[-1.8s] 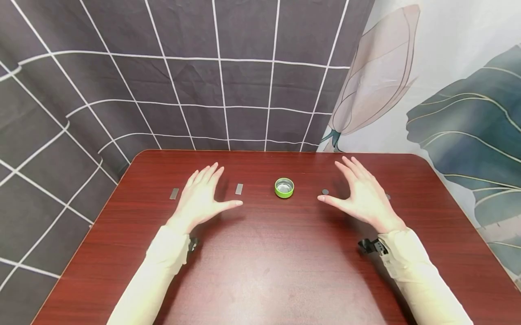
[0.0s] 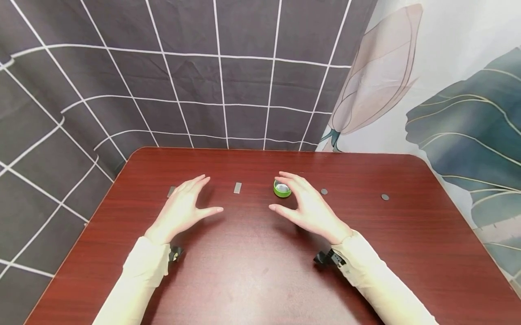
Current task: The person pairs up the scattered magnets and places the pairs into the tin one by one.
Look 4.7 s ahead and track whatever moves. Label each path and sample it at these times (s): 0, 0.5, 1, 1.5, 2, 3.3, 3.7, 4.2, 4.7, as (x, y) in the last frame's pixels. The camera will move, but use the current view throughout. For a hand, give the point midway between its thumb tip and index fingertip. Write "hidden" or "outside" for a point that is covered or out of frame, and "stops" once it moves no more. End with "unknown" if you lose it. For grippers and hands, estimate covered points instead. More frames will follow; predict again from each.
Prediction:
rectangular gray magnet: (171, 190) (171, 190) (171, 190) (171, 190) (172, 194) (196, 196) (198, 196) (201, 197) (204, 196)
rectangular gray magnet: (238, 188) (238, 188) (238, 188) (238, 188) (238, 188) (233, 196) (227, 199) (221, 199) (218, 198)
left hand: (217, 193) (200, 191) (176, 192) (173, 191) (172, 193) (197, 197) (200, 197) (203, 196) (206, 197)
right hand: (276, 194) (259, 193) (248, 188) (243, 187) (238, 189) (235, 196) (228, 200) (223, 199) (221, 198)

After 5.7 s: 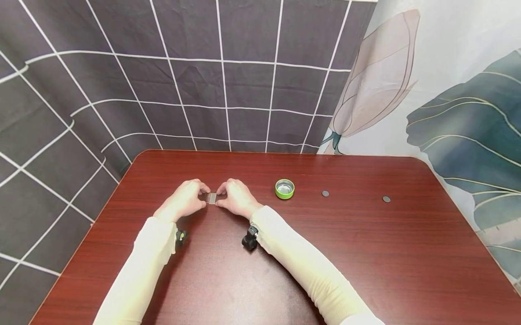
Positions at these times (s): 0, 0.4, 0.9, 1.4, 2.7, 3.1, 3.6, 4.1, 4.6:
left hand: (209, 197) (209, 198) (213, 198) (214, 199) (218, 198) stops
right hand: (219, 200) (219, 199) (224, 195) (235, 187) (289, 170) (293, 180) (288, 186) (287, 188) (289, 191)

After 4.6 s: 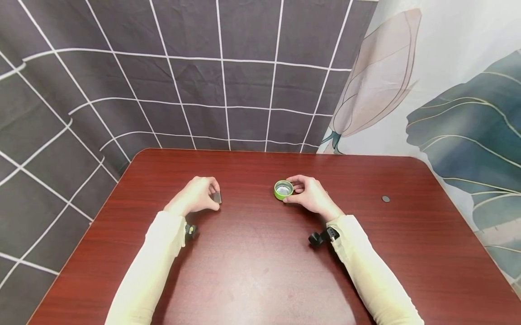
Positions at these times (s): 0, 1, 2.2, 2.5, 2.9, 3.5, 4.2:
rectangular gray magnet: (216, 198) (229, 197) (259, 189) (264, 189) (266, 189) (272, 188) (276, 189)
rectangular gray magnet: (218, 198) (233, 197) (261, 189) (266, 189) (268, 189) (275, 188) (279, 189)
left hand: (220, 200) (233, 199) (263, 191) (268, 191) (271, 191) (278, 190) (283, 192)

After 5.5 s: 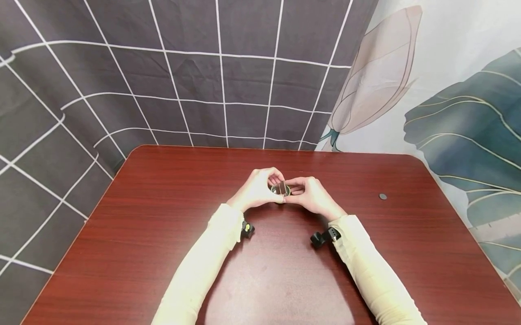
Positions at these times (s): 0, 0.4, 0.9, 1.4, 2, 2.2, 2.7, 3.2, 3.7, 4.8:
left hand: (287, 191) (286, 191) (285, 192) (281, 185) (280, 190) (284, 192) (297, 194) (315, 199) (330, 205) (330, 192)
right hand: (286, 192) (285, 192) (285, 192) (285, 193) (294, 188) (302, 185) (330, 180) (355, 182) (376, 187) (392, 197)

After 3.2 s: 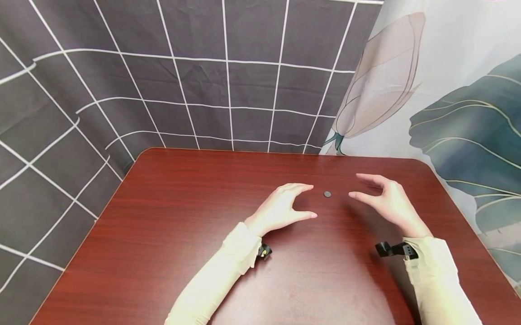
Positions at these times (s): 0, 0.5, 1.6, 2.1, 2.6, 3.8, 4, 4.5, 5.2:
round dark gray magnet: (387, 200) (387, 200) (387, 200) (386, 202) (377, 203) (345, 202) (343, 202) (340, 202) (338, 201)
left hand: (318, 202) (334, 208) (334, 195) (333, 199) (333, 201) (334, 201) stops
right hand: (359, 185) (380, 190) (397, 201) (390, 202) (382, 204) (350, 203) (347, 203) stops

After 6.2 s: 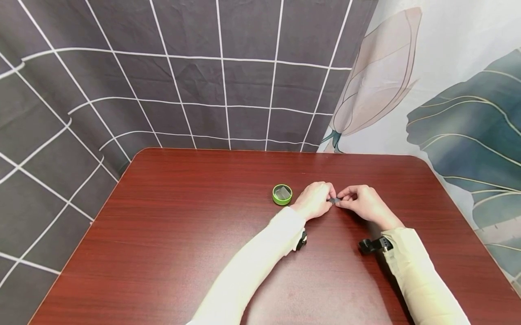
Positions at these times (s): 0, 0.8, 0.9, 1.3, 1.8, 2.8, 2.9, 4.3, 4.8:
round dark gray magnet: (337, 200) (337, 201) (337, 201) (337, 201) (337, 201) (334, 203) (334, 203) (329, 204) (327, 205)
left hand: (336, 200) (338, 206) (338, 206) (338, 205) (336, 202) (330, 188) (328, 187) (291, 191) (290, 193)
right hand: (342, 201) (342, 201) (343, 201) (342, 201) (343, 202) (337, 203) (336, 203) (332, 206) (332, 207)

